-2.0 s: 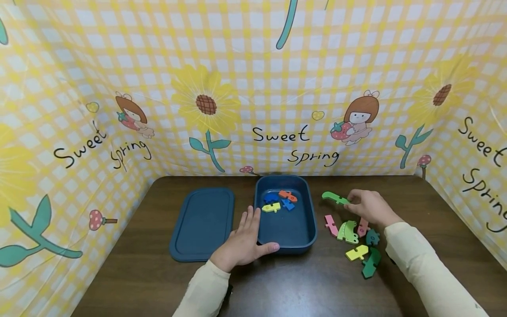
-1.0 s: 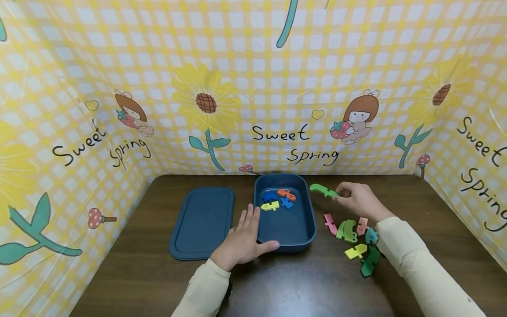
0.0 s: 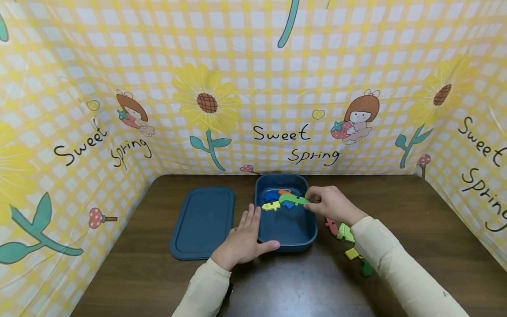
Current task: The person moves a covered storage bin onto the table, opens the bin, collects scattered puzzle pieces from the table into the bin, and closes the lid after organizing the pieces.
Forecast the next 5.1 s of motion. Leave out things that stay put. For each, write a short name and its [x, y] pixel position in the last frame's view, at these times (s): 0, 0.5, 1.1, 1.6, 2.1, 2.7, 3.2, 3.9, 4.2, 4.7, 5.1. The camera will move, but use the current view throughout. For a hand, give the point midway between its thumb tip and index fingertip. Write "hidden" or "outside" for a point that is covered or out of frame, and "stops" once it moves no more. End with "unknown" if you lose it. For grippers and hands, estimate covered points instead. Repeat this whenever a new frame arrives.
long curved green puzzle piece: [294, 200] [287, 201] [281, 202] [280, 205] [276, 207] [274, 209] [274, 210] [273, 215] stops
right hand: [295, 203] [289, 204] [283, 204] [281, 206] [278, 208] [275, 210] [274, 211] [271, 215] [272, 216] [276, 203] [300, 195]

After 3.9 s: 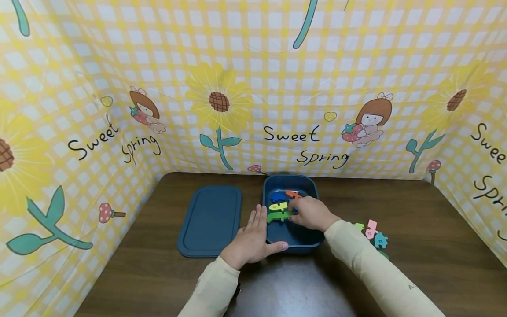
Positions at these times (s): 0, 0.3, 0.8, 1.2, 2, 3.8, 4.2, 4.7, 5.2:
pink arrow-shaped puzzle piece: [340, 229] [340, 229] [340, 229] [340, 229] [339, 226] [339, 217] [339, 212] [337, 207] [334, 208]
right hand: [279, 215] [279, 216] [284, 204] [309, 197] [332, 235] [336, 221] [336, 216] [334, 211] [332, 211]

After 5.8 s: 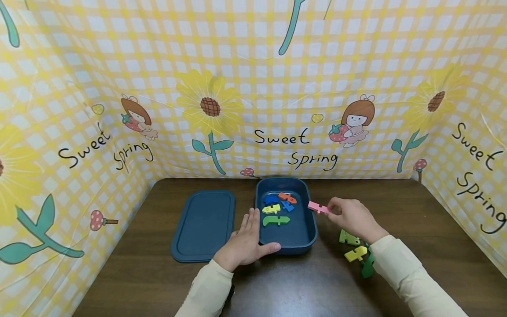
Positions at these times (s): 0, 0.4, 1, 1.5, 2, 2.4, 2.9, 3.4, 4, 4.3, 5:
pink arrow-shaped puzzle piece: [319, 209] [315, 209] [309, 210] [305, 211] [301, 214] [297, 215] [294, 217] [290, 220] [283, 223] [281, 223] [280, 228]
right hand: [317, 212] [313, 212] [308, 214] [303, 216] [298, 217] [294, 219] [291, 220] [287, 222] [280, 225] [277, 226] [277, 230]

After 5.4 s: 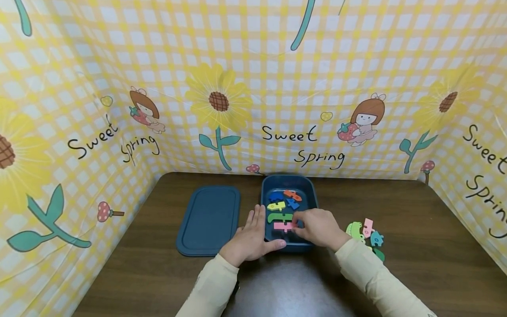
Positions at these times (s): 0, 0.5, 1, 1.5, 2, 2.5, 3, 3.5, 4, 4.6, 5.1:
light pink pointed puzzle piece: [368, 228] [368, 228] [368, 228] [368, 228] [368, 228] [368, 229] [370, 227] [372, 223] [375, 224] stops
right hand: [283, 228] [283, 227] [282, 224] [301, 213] [337, 211] [354, 221] [360, 220] [369, 218] [371, 226] [374, 227] [375, 229]

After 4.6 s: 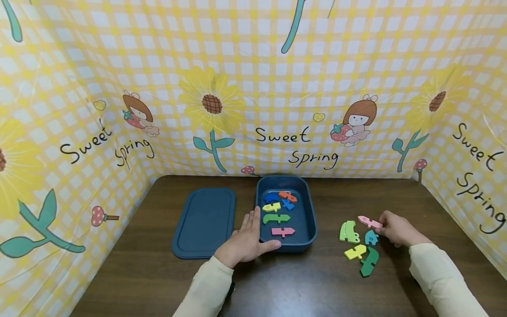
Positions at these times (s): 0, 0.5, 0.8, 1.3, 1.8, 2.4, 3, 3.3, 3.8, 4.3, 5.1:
light pink pointed puzzle piece: [370, 222] [370, 223] [370, 223] [370, 223] [369, 223] [366, 220] [362, 217] [359, 215] [354, 211] [350, 209] [344, 207]
right hand: [368, 226] [369, 227] [369, 228] [369, 228] [369, 228] [366, 225] [360, 222] [358, 221] [353, 217] [348, 215] [343, 213]

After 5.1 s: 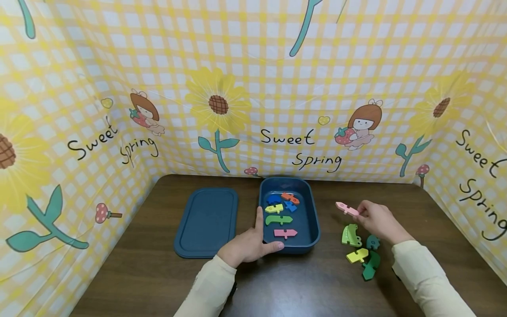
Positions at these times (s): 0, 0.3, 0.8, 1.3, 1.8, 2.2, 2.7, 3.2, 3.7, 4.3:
light pink pointed puzzle piece: [348, 210] [345, 207] [338, 206] [329, 205] [322, 206] [313, 207] [304, 211] [296, 217] [293, 223] [291, 231]
right hand: [346, 216] [343, 214] [337, 211] [328, 210] [321, 210] [313, 211] [304, 214] [296, 219] [293, 225] [290, 233]

